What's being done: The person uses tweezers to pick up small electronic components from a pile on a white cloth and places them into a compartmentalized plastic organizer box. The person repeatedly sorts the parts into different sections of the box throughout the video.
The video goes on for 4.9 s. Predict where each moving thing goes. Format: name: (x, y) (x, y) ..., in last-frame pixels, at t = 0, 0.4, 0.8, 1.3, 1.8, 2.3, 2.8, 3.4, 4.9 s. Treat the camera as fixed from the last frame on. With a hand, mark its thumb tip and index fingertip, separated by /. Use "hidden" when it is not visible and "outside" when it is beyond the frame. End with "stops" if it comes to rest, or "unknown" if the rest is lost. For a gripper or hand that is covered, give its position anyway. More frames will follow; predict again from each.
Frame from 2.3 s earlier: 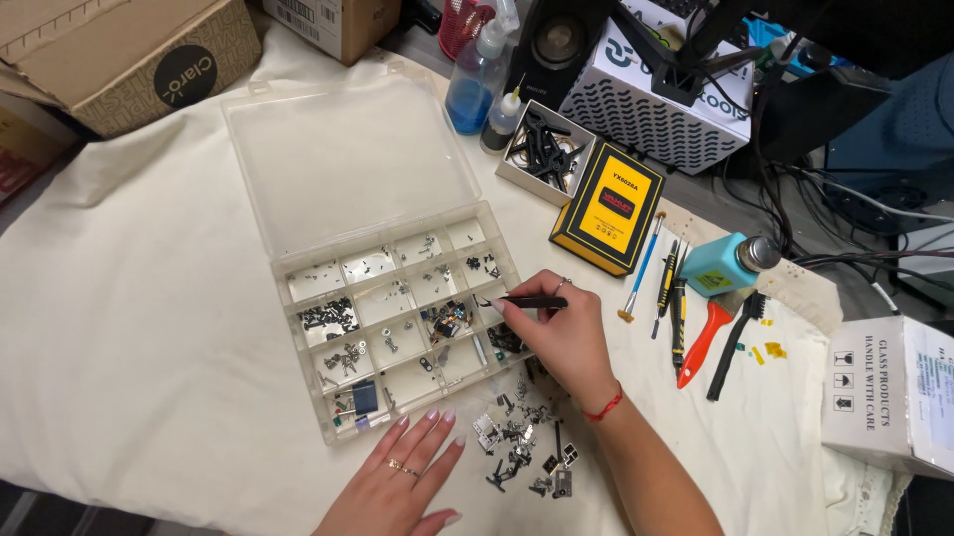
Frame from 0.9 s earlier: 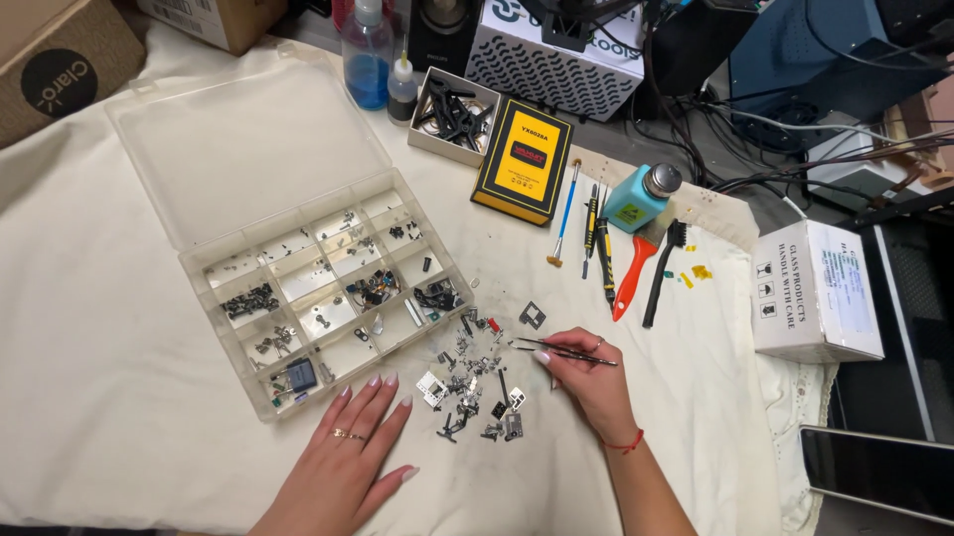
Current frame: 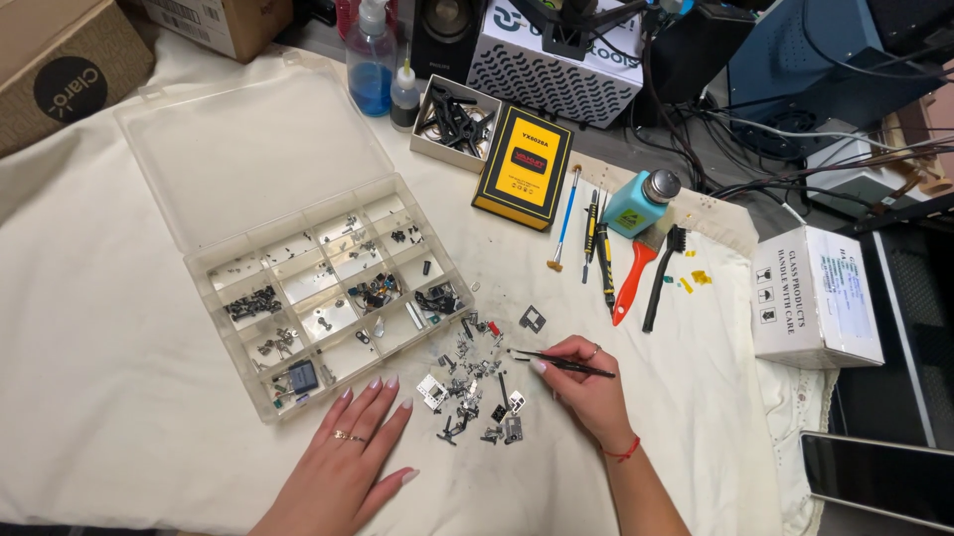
black curved-tip tweezers: (563, 363) (559, 372) (563, 371) (548, 352) (474, 265) (404, 231) (376, 254) (375, 258) (430, 235)
left hand: (418, 473)/(411, 409) (417, 474)/(410, 409) (417, 473)/(410, 408) (419, 473)/(412, 411) (419, 483)/(412, 418) (403, 453)/(402, 420) (403, 446)/(408, 413) stops
right hand: (535, 363)/(543, 361) (531, 366)/(536, 369) (535, 364)/(542, 368) (518, 348)/(525, 344) (441, 265)/(450, 258) (368, 239)/(380, 234) (351, 274)/(347, 260) (350, 276)/(353, 268) (394, 240)/(399, 234)

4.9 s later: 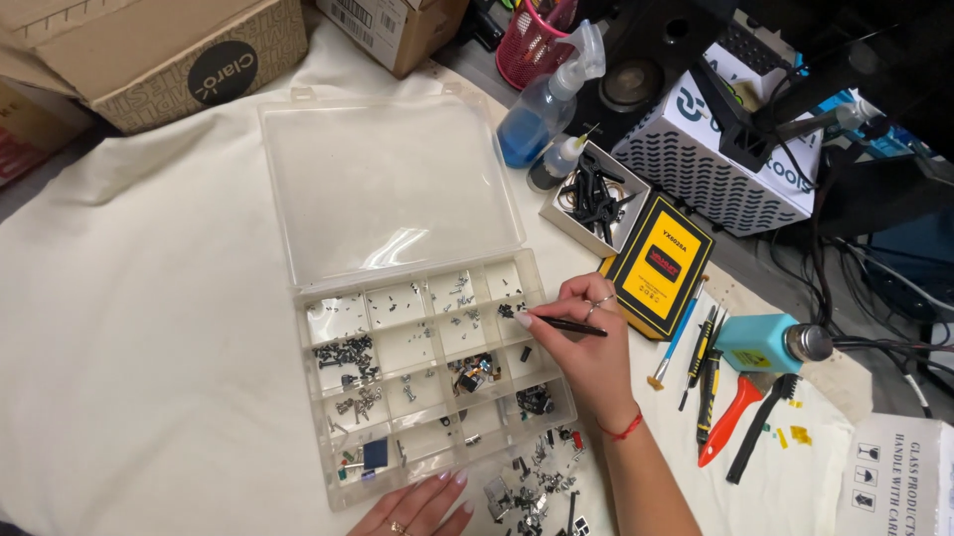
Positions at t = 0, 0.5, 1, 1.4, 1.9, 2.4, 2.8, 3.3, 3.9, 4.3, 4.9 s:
black curved-tip tweezers: (563, 323) (581, 321) (598, 296) (566, 276) (637, 333) (663, 478) (662, 499) (644, 503) (648, 522) (646, 529) (639, 528)
left hand: (458, 525)/(475, 502) (455, 523)/(474, 503) (454, 532)/(473, 504) outside/(465, 508) (452, 531)/(469, 502) outside/(475, 490) outside/(478, 501) outside/(483, 503) outside/(484, 500) stops
right hand: (523, 315)/(528, 310) (537, 313)/(542, 306) (561, 285)/(570, 277) (529, 263)/(534, 266) (599, 319)/(606, 317) (636, 458)/(637, 458) (641, 486)/(635, 475) (611, 500)/(618, 486) (616, 515)/(624, 505) (611, 519)/(617, 511) (606, 515)/(613, 513)

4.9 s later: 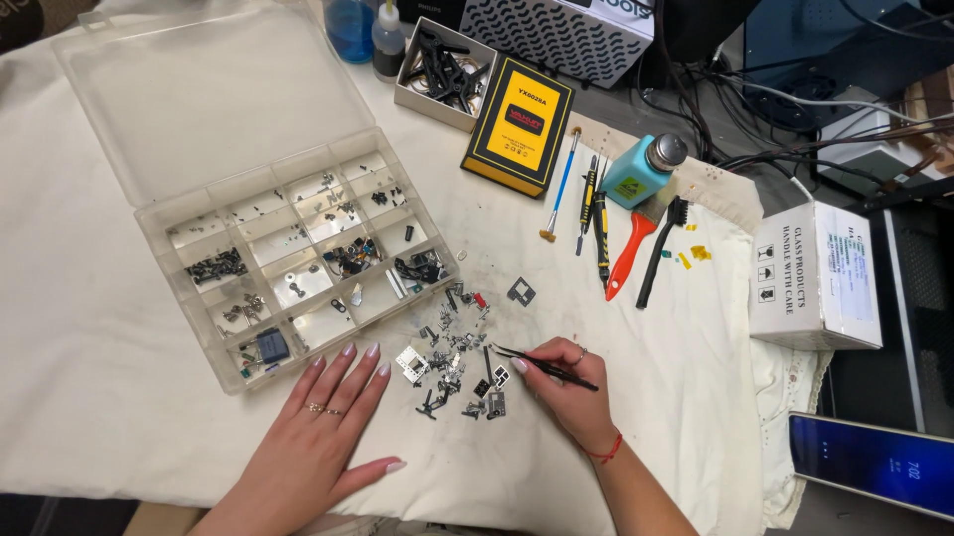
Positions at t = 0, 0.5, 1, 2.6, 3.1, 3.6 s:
black curved-tip tweezers: (549, 368) (549, 369) (548, 319) (432, 140) (404, 145) (477, 177)
right hand: (517, 365)/(525, 363) (520, 365)/(525, 367) (525, 315)/(538, 325) (403, 150)/(411, 148) (377, 154)/(377, 155) (444, 175)/(451, 176)

